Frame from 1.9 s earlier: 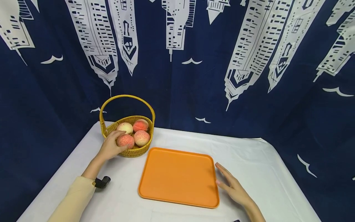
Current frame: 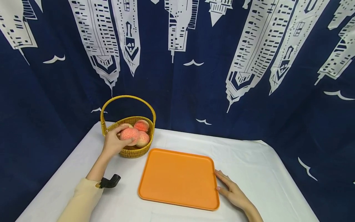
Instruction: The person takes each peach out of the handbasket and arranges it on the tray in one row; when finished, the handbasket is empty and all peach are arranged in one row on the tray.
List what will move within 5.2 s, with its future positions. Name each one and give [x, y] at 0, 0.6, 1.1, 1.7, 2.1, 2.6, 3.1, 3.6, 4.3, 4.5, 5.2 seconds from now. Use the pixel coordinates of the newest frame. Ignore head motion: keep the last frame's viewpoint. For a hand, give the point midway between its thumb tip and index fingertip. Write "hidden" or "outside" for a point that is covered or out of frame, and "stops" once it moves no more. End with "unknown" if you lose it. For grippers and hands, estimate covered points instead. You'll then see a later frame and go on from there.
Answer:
pink and cream peach: [130, 136] [163, 149] [189, 164] [205, 174] [205, 174] [207, 176] stops
left hand: [134, 133] [168, 146] [196, 160] [211, 170] [212, 170] [214, 174] [213, 174] [191, 155] [145, 134] stops

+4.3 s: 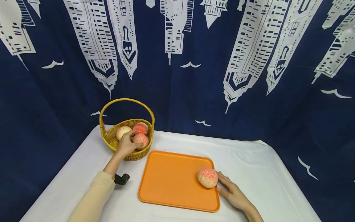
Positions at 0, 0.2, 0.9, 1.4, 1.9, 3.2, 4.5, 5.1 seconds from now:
pink and cream peach: [141, 141] [141, 141] [141, 141] [141, 135] [157, 145] [189, 174] stops
left hand: [144, 137] [144, 137] [145, 138] [145, 134] [162, 144] [195, 172] [187, 162] [130, 126]

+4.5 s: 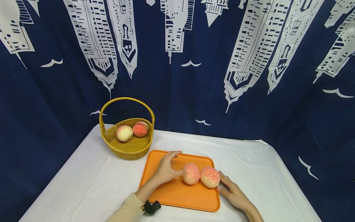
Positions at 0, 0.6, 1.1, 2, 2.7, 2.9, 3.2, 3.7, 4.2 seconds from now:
pale cream and pink peach: [124, 133] [125, 133] [126, 133] [125, 130] [134, 134] [143, 138] [158, 149] [169, 164] [172, 169]
left hand: [188, 161] [130, 125] [125, 126] [128, 127] [137, 132] [147, 137] [163, 149] [175, 164] [177, 169]

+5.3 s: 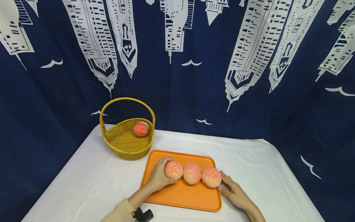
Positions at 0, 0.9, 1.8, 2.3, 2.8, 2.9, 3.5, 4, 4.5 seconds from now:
reddish pink peach: [141, 129] [141, 129] [141, 129] [142, 129] [139, 127] [139, 127] [144, 142] [152, 159] [153, 166]
left hand: [180, 170] [156, 139] [140, 126] [143, 127] [141, 126] [141, 126] [149, 142] [157, 159] [159, 165]

